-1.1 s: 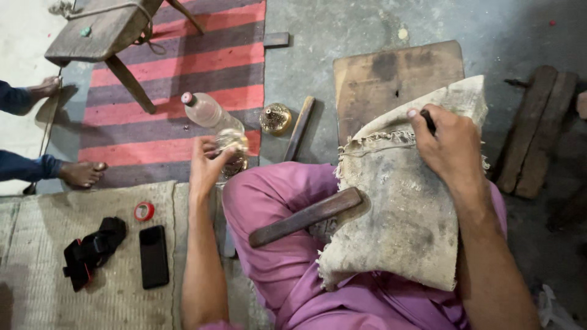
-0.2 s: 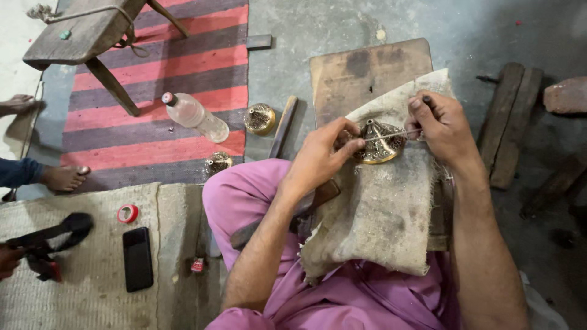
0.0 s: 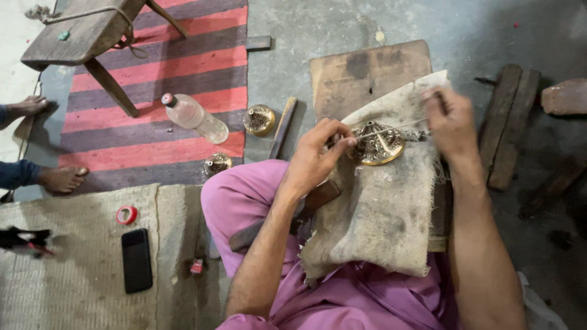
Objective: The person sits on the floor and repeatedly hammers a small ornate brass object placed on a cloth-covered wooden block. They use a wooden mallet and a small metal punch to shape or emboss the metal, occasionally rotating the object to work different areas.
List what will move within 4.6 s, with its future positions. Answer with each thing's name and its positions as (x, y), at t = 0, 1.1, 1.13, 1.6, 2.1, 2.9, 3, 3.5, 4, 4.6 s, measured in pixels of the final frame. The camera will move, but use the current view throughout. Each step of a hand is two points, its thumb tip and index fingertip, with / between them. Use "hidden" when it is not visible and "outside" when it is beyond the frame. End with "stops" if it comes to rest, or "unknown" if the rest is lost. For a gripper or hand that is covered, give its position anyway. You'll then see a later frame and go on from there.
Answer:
dark wooden mallet: (293, 213) (296, 224) (295, 224) (296, 213) (305, 182) (310, 127) (313, 125) (286, 241) (282, 270) (282, 270)
small dark metal punch: (439, 103) (412, 119) (406, 118) (375, 124) (366, 125) (364, 125) (363, 124) (396, 117) (400, 109) (403, 106)
black smartphone: (137, 260) (137, 260) (137, 260) (137, 260) (137, 260) (137, 260) (137, 260) (137, 260) (131, 258) (186, 231)
left hand: (355, 143)/(352, 139) (293, 248)/(294, 221) (294, 248)/(294, 220) (297, 234)/(290, 205) (303, 202)/(294, 171) (295, 149)/(290, 97) (295, 151)/(293, 98) (285, 256)/(273, 225) (151, 235)/(105, 229) (204, 229)/(162, 207)
right hand: (422, 87)/(414, 102) (406, 126)/(404, 113) (400, 126)/(400, 116) (370, 132)/(370, 121) (363, 130)/(361, 114) (360, 131)/(360, 114) (359, 129)/(359, 114) (388, 121)/(392, 115) (394, 111)/(398, 104) (401, 104)/(405, 96)

